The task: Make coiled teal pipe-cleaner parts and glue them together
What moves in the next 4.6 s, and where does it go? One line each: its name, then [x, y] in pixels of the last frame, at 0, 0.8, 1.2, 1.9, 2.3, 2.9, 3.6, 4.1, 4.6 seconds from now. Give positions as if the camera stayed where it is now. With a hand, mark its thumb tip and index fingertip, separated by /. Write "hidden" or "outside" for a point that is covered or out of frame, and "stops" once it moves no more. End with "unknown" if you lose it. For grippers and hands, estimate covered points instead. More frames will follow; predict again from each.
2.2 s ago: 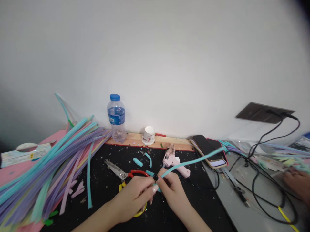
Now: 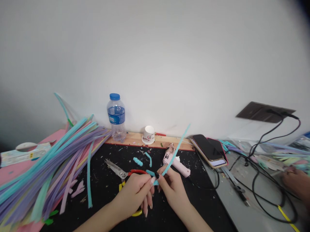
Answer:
long teal pipe cleaner: [172, 159] [170, 155] [164, 157] [178, 149] [168, 156] [176, 155] [179, 154] [185, 153] [179, 155]
left hand: [155, 177]/[152, 194] [159, 190]/[155, 203] [156, 191]/[154, 205] [156, 175]/[155, 194] [157, 180]/[156, 193] [160, 190]/[159, 199] [159, 182]/[160, 200] [158, 182]/[158, 195] [159, 184]/[161, 198]
right hand: [157, 174]/[158, 180] [157, 175]/[158, 185] [154, 178]/[159, 187] [157, 175]/[160, 182] [156, 176]/[160, 181] [157, 175]/[162, 180] [158, 174]/[164, 181] [157, 176]/[164, 183] [158, 174]/[163, 180]

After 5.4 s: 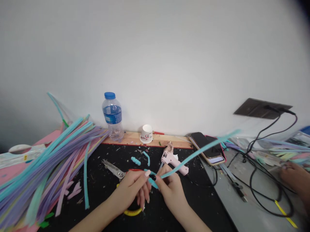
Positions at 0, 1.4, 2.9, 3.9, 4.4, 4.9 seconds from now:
long teal pipe cleaner: [190, 158] [176, 153] [171, 153] [162, 158] [198, 154] [173, 157]
left hand: [150, 171]/[150, 192] [150, 171]/[145, 197] [156, 181]/[155, 195] [151, 184]/[148, 191] [153, 172]/[149, 194] [154, 177]/[154, 190]
right hand: [155, 175]/[160, 183] [151, 180]/[152, 188] [154, 172]/[158, 182] [153, 172]/[156, 187] [154, 174]/[159, 189] [153, 172]/[156, 187]

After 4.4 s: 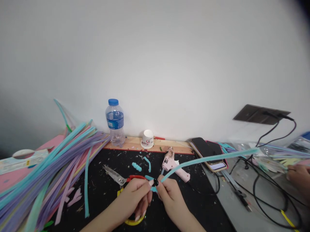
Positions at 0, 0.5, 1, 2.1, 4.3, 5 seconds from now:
long teal pipe cleaner: [199, 160] [174, 163] [176, 160] [187, 167] [188, 174] [178, 165]
left hand: [154, 179]/[150, 201] [156, 183]/[155, 198] [159, 193]/[157, 202] [155, 180]/[151, 199] [151, 172]/[149, 194] [154, 182]/[152, 197]
right hand: [155, 181]/[160, 196] [155, 179]/[157, 195] [155, 180]/[157, 193] [156, 179]/[162, 195] [160, 178]/[160, 188] [157, 177]/[157, 188]

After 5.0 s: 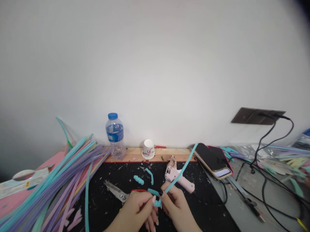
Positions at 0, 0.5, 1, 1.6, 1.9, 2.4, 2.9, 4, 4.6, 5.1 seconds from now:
long teal pipe cleaner: [180, 175] [178, 174] [171, 179] [171, 181] [171, 180] [179, 184] [197, 203] [197, 208] [200, 215] [177, 215]
left hand: [157, 196]/[157, 213] [158, 198]/[159, 214] [158, 212]/[158, 217] [160, 214]/[160, 210] [160, 214]/[165, 209] [156, 198]/[158, 196] [155, 194]/[157, 190] [158, 196]/[159, 196] [155, 189]/[158, 193] [150, 189]/[154, 191]
right hand: [160, 190]/[161, 202] [159, 190]/[161, 204] [157, 192]/[161, 197] [162, 187]/[163, 193] [161, 187]/[163, 192] [161, 187]/[163, 192] [160, 188]/[161, 197] [164, 189]/[166, 204] [162, 192]/[163, 205] [159, 196]/[155, 203]

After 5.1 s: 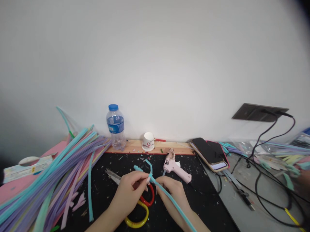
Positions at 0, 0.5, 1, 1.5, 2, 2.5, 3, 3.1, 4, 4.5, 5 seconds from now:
long teal pipe cleaner: [173, 202] [167, 164] [164, 162] [161, 165] [167, 172] [174, 174] [187, 184] [185, 179] [186, 180] [183, 183] [186, 172]
left hand: [149, 178]/[153, 180] [153, 192]/[157, 201] [156, 196]/[159, 202] [155, 197]/[156, 207] [160, 201]/[160, 188] [157, 187]/[153, 186] [154, 182]/[153, 189] [154, 183]/[154, 188] [155, 187]/[158, 188] [153, 185]/[151, 195] [155, 187]/[159, 192]
right hand: [158, 185]/[154, 191] [159, 183]/[161, 197] [158, 180]/[163, 195] [155, 185]/[162, 193] [160, 176]/[163, 184] [162, 175]/[164, 184] [162, 177]/[163, 193] [162, 176]/[162, 191] [160, 179]/[156, 184] [159, 182]/[154, 185] [168, 175]/[163, 178]

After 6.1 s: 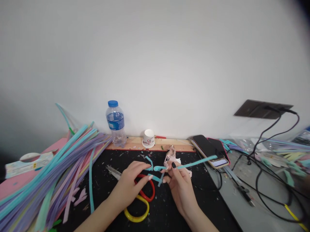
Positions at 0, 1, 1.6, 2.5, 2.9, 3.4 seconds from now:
long teal pipe cleaner: [184, 166] [176, 188] [184, 193] [172, 201] [183, 197] [180, 166]
left hand: [149, 176]/[153, 168] [149, 168]/[149, 175] [151, 172]/[155, 176] [152, 172]/[154, 175] [151, 174]/[154, 180] [153, 182]/[159, 184]
right hand: [172, 166]/[169, 167] [155, 182]/[154, 179] [158, 180]/[158, 181] [154, 185]/[154, 188] [156, 183]/[156, 188] [162, 172]/[163, 175]

